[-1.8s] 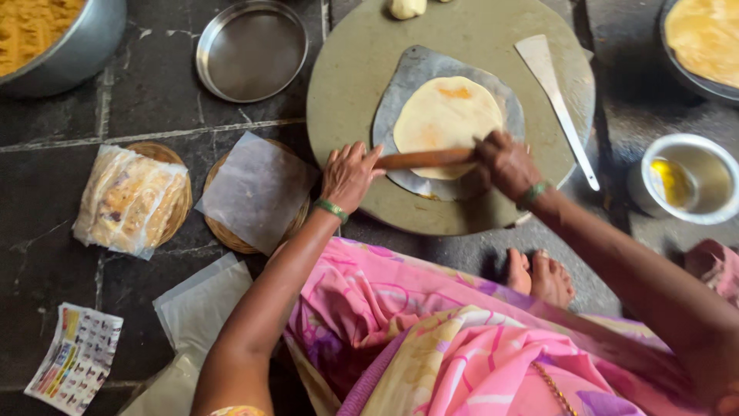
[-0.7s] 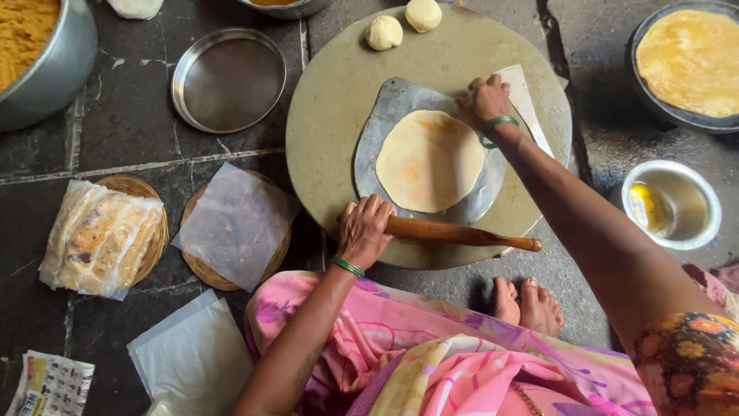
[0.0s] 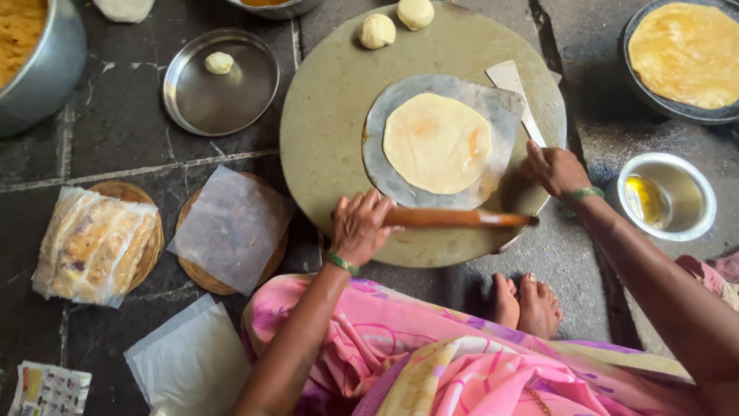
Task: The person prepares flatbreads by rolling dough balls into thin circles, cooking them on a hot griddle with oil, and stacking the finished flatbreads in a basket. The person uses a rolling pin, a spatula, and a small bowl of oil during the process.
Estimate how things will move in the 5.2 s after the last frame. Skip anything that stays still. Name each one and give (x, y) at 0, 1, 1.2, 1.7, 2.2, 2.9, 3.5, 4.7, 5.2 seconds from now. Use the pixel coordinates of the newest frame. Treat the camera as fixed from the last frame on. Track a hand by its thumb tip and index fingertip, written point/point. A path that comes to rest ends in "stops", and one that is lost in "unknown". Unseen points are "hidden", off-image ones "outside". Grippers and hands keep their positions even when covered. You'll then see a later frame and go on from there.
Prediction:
wooden rolling pin: (441, 217) (426, 138) (411, 172) (441, 153) (467, 95) (431, 206) (404, 206) (340, 119) (346, 130)
grey teardrop-shaped metal sheet: (441, 141) (441, 141) (441, 141) (441, 141) (441, 141) (441, 141) (441, 141) (425, 156) (431, 158)
pale raw dough circle: (436, 143) (436, 143) (436, 143) (436, 143) (436, 143) (436, 143) (436, 143) (424, 155) (426, 150)
left hand: (399, 230)/(392, 209) (391, 148)/(365, 105) (372, 194)/(353, 153) (388, 157)/(395, 134) (435, 52)/(433, 51) (370, 184)/(384, 159) (361, 185)/(375, 159) (349, 179)/(323, 169) (345, 179)/(324, 181)
right hand: (527, 144)/(523, 165) (460, 186)/(477, 137) (454, 216)/(463, 169) (507, 173)/(491, 142) (511, 112)/(513, 96) (485, 256)/(482, 212) (461, 215)/(443, 183) (460, 98)/(466, 89) (503, 150)/(504, 173)

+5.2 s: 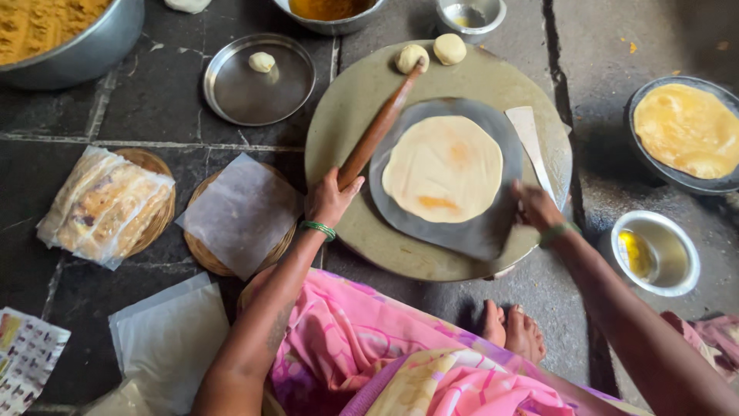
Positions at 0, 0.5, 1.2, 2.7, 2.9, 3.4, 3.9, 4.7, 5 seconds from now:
wooden rolling pin: (373, 134) (436, 142) (465, 150) (369, 114) (355, 109) (372, 112) stops
flat metal spatula: (538, 163) (538, 163) (538, 163) (538, 163) (539, 163) (555, 156) (650, 152) (697, 207) (714, 218)
left hand: (362, 181)/(341, 180) (410, 135)/(411, 115) (428, 141)/(418, 112) (354, 169)/(340, 148) (347, 156)/(337, 132) (416, 166)/(400, 136) (466, 200)/(464, 165) (321, 153)/(297, 140) (269, 155)/(249, 144)
right hand: (515, 181)/(512, 203) (465, 173)/(462, 137) (506, 145)/(519, 117) (546, 216)/(559, 191) (548, 214)/(559, 191) (563, 195)/(569, 185) (646, 191)/(654, 183) (689, 244)/(701, 236) (718, 257)/(724, 248)

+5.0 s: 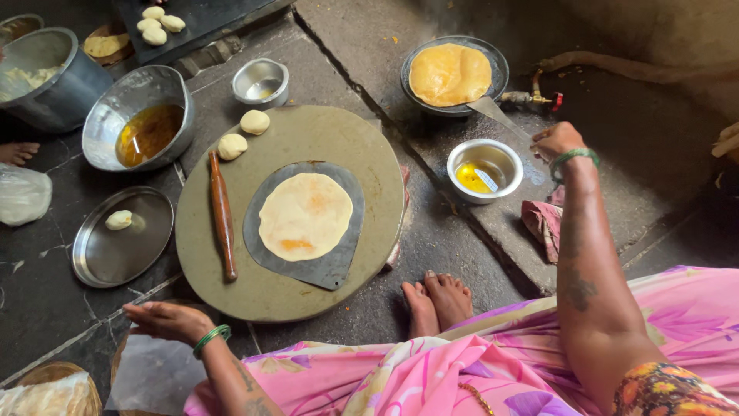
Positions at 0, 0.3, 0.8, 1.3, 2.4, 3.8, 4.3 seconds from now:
flat metal spatula: (510, 126) (485, 128) (443, 113) (478, 64) hidden (503, 120) (502, 122)
golden cooked flatbread: (449, 74) (449, 74) (438, 75) (470, 17) hidden (449, 79) (449, 79)
left hand: (144, 304)/(123, 306) (139, 319)/(122, 323) (132, 327)/(114, 332) (137, 309)/(126, 313) (191, 266)/(187, 267) (184, 283)/(191, 282) (181, 282)/(188, 281)
right hand: (532, 149)/(533, 141) (502, 152)/(500, 146) (432, 140)/(433, 136) (480, 87)/(478, 78) (452, 178)/(453, 166) (514, 160)/(512, 154) (513, 161)/(511, 155)

